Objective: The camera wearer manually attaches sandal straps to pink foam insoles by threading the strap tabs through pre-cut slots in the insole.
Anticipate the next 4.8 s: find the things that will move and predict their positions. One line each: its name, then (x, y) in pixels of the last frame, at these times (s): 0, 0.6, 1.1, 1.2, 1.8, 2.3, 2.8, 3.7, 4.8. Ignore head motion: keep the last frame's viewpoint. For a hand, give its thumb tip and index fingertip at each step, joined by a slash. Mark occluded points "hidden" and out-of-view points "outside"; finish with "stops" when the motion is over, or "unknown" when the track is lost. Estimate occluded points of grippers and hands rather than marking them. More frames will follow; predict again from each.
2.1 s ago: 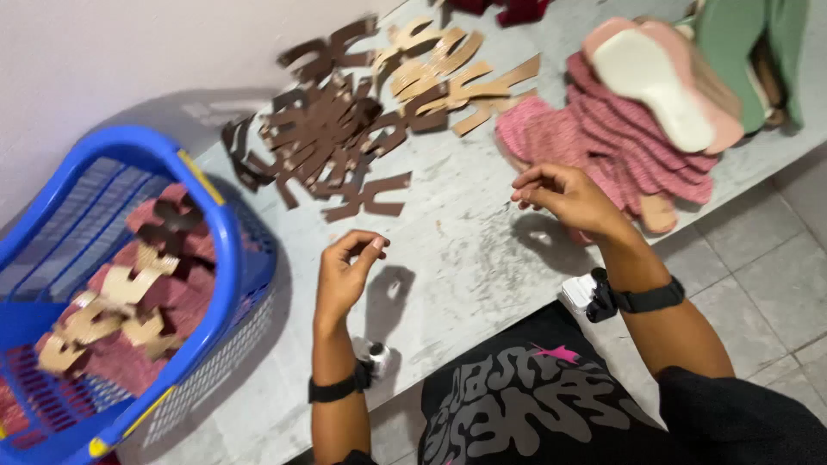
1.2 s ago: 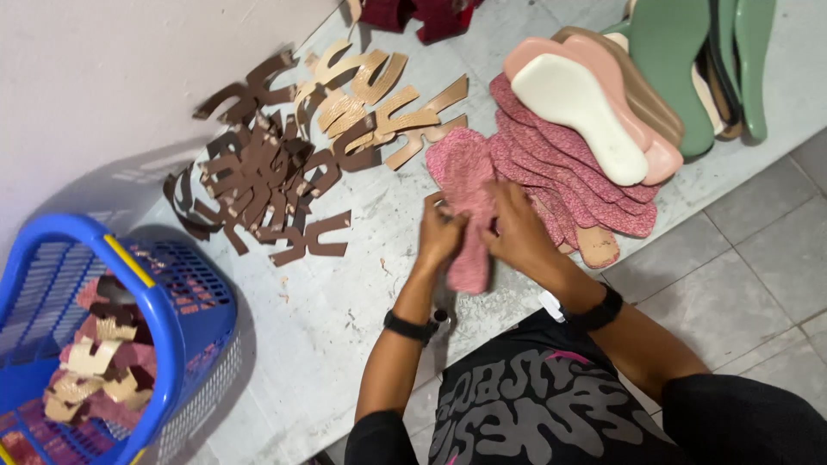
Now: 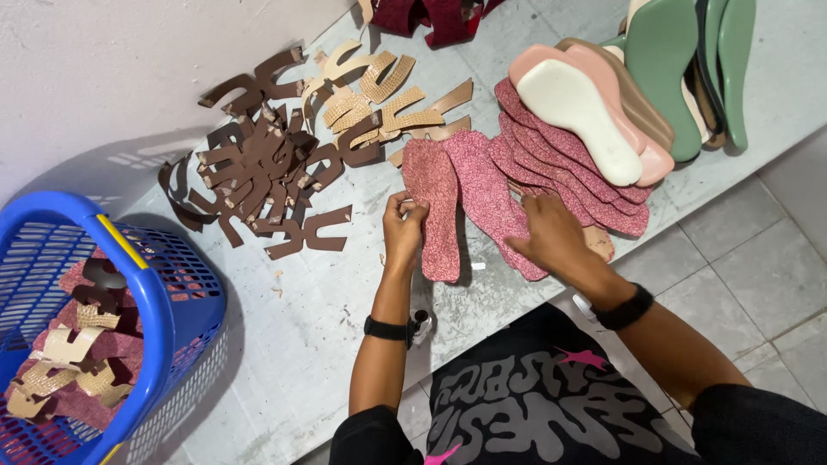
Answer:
dusky pink patterned insole: (435, 207) (444, 201) (490, 195) (455, 202) stops
bright pink patterned insole: (491, 200) (506, 204) (540, 195) (521, 196) (314, 314) (223, 338) (216, 297) (228, 254) (238, 253)
beige textured H-shaped strap: hidden hidden hidden hidden hidden hidden hidden (342, 126) (355, 145)
tan crocodile-textured H-shaped strap: hidden hidden hidden hidden hidden hidden hidden (372, 109) (401, 73)
left hand: (426, 204)/(416, 194) (433, 198)/(421, 188) (472, 203)/(454, 188) (460, 204)/(442, 193) (313, 269)/(325, 252) (248, 297)/(254, 277) (248, 277)/(258, 252) (249, 251)/(265, 240) (260, 252)/(277, 242)
right hand: (508, 242)/(524, 201) (538, 257)/(548, 224) (561, 241)/(576, 204) (546, 240)/(561, 201) (362, 343)/(374, 287) (271, 363)/(282, 314) (265, 327)/(276, 281) (342, 123)/(340, 105) (352, 119)/(354, 112)

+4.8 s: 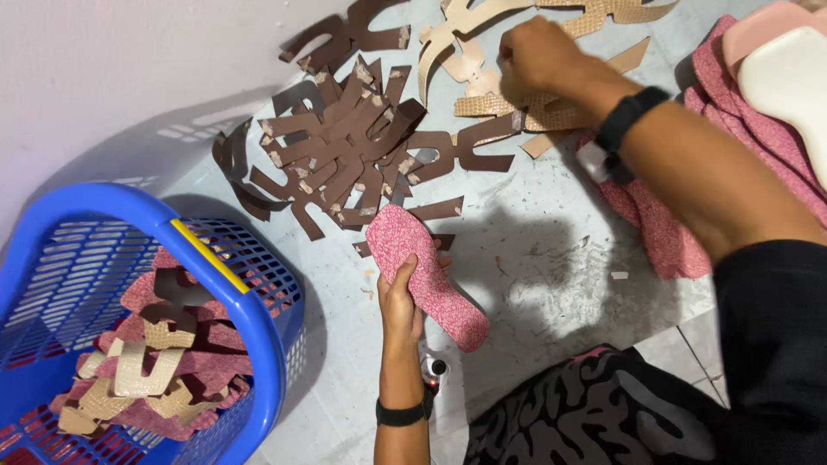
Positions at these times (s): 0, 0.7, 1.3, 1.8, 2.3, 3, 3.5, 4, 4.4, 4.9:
bright pink patterned insole: (425, 276) (425, 286) (434, 306) (434, 312) (413, 343) (420, 377) (457, 388) (479, 428) (508, 375) (520, 373)
beige textured H-shaped strap: (498, 106) (495, 85) (558, 121) (519, 213) (509, 222) (526, 302) (495, 370) (503, 356) (512, 337) (516, 338)
tan crocodile-textured H-shaped strap: (597, 10) outside stops
cream H-shaped strap: (459, 26) (448, 10) (465, 24) (430, 0) stops
smooth beige H-shaped strap: hidden (573, 100) (671, 76) stops
left hand: (412, 258)/(424, 241) (409, 267)/(421, 249) (420, 289)/(430, 265) (422, 300)/(431, 276) (389, 327)/(406, 295) (385, 357)/(420, 324) (363, 387)/(434, 320) (360, 436)/(455, 353) (485, 353)/(498, 323) (500, 353)/(508, 319)
right hand: (504, 71)/(504, 59) (471, 49)/(475, 42) (518, 90)/(514, 78) (516, 223)/(525, 185) (519, 226)/(504, 210) (531, 317)/(519, 288) (515, 383)/(508, 339) (510, 371)/(519, 331) (518, 370)/(531, 342) (528, 371)/(537, 345)

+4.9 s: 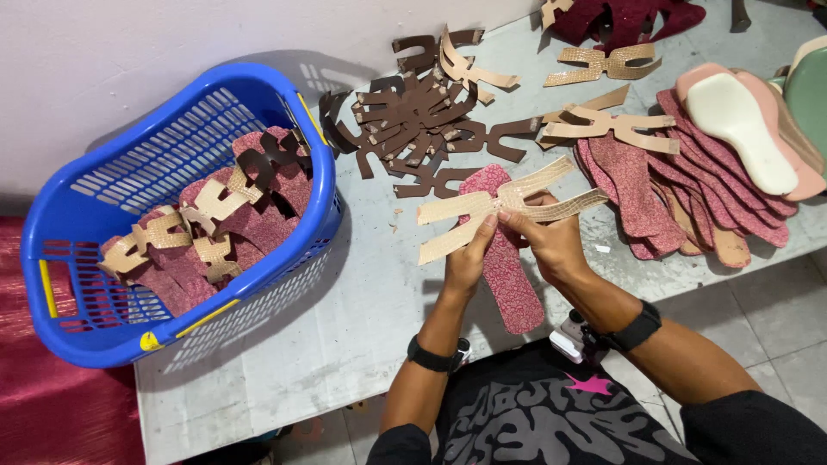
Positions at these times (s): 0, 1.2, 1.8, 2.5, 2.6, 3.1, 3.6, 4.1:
bright pink patterned insole: (501, 253) (617, 247) (623, 244) (630, 248) (624, 248) (612, 261) (601, 267) (594, 274)
beige textured H-shaped strap: (501, 205) (619, 209) (641, 216) (618, 221) (614, 219) (614, 231) (607, 232) (602, 237)
left hand: (489, 223)/(497, 210) (601, 222)/(599, 209) (608, 230)/(604, 222) (603, 232)/(602, 222) (602, 230)/(599, 220) (608, 236)/(602, 226) (603, 239)/(597, 228) (606, 245)/(600, 232)
right hand: (507, 216)/(514, 207) (667, 203)/(681, 170) (703, 202)/(722, 154) (665, 205)/(644, 179) (659, 204)/(638, 182) (641, 214)/(624, 210) (626, 221)/(617, 214) (618, 226)/(626, 225)

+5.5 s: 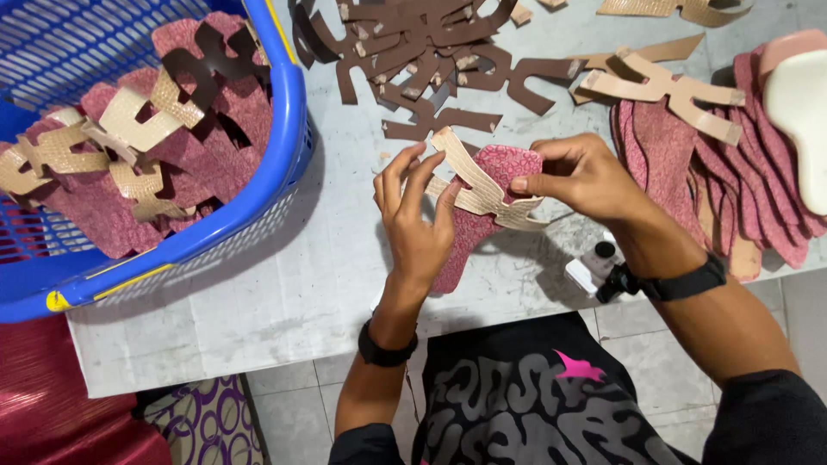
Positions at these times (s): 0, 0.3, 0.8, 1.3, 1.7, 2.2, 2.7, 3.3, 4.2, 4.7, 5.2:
bright pink patterned insole: (473, 217) (466, 218) (461, 211) (467, 222) (477, 242) (485, 284) (492, 295) (496, 309) (499, 262) (505, 257) (509, 244)
beige textured H-shaped strap: (494, 204) (476, 204) (474, 200) (476, 210) (483, 227) (492, 265) (503, 267) (505, 281) (449, 233) (444, 223) (452, 213)
left hand: (456, 187)/(437, 157) (449, 187)/(441, 149) (448, 175)/(447, 146) (449, 179)/(459, 170) (470, 204)/(456, 188) (479, 243)/(467, 227) (499, 251)/(500, 223) (504, 265)/(510, 248) (437, 209)/(442, 195) (431, 202)/(436, 178) (436, 192)/(441, 177)
right hand: (519, 188)/(511, 178) (506, 184)/(503, 175) (496, 183)/(496, 172) (488, 188)/(486, 176) (493, 208)/(496, 195) (505, 245)/(504, 236) (520, 243)/(524, 225) (523, 237)/(530, 228) (512, 217)/(498, 188) (507, 213)/(488, 186) (507, 204)/(488, 181)

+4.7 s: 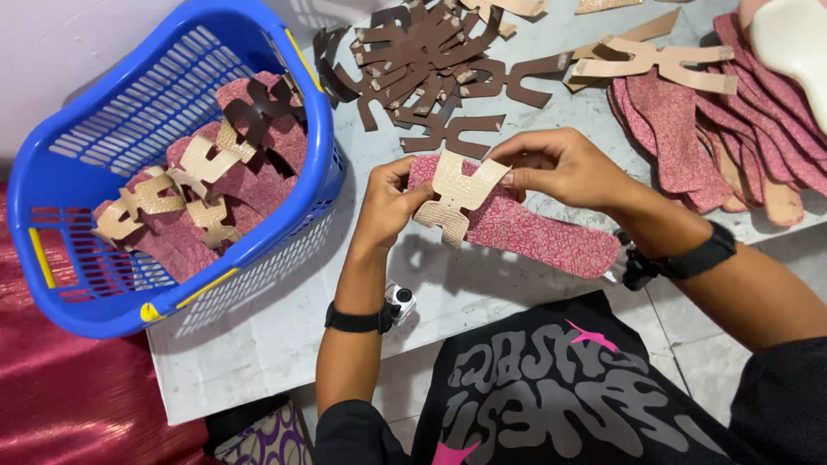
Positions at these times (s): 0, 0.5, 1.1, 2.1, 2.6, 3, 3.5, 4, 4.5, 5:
bright pink patterned insole: (514, 222) (517, 212) (536, 206) (535, 223) (532, 226) (527, 226) (528, 230) (530, 226) (527, 223) (536, 229)
beige textured H-shaped strap: (455, 200) (462, 192) (490, 194) (488, 212) (484, 213) (478, 213) (480, 219) (484, 218) (481, 216) (494, 224)
left hand: (441, 185)/(444, 165) (446, 177)/(449, 164) (472, 182)/(472, 176) (476, 202)/(481, 194) (472, 201)/(477, 196) (464, 203)/(473, 193) (464, 208)/(468, 207) (467, 208)/(471, 203) (465, 202)/(468, 199) (482, 203)/(486, 198)
right hand: (507, 179)/(488, 160) (508, 174)/(489, 158) (520, 189)/(507, 178) (517, 216)/(501, 205) (509, 212)/(494, 203) (510, 202)/(498, 195) (509, 215)/(496, 206) (514, 214)/(504, 208) (515, 208)/(510, 209) (517, 205)/(509, 206)

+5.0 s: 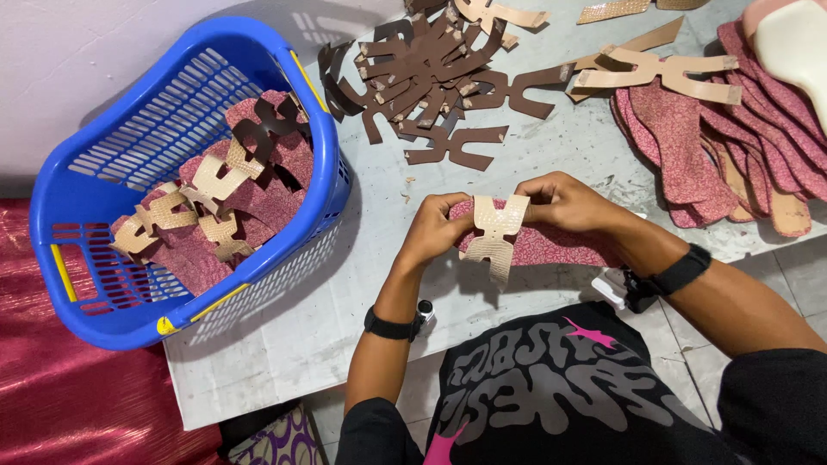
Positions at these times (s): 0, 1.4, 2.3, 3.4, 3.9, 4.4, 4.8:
bright pink patterned insole: (535, 239) (541, 239) (538, 217) (528, 214) stops
beige textured H-shaped strap: (494, 234) (497, 227) (500, 205) (492, 208) stops
left hand: (480, 214)/(485, 208) (481, 219)/(484, 207) (474, 205)/(463, 180) (468, 204)/(466, 199) (474, 204)/(479, 194) (479, 202)/(479, 184) (481, 207)/(484, 192)
right hand: (516, 215)/(509, 216) (521, 230)/(506, 221) (524, 206)/(510, 198) (516, 207)/(501, 198) (512, 210)/(496, 201) (513, 202)/(502, 193) (516, 202)/(504, 195)

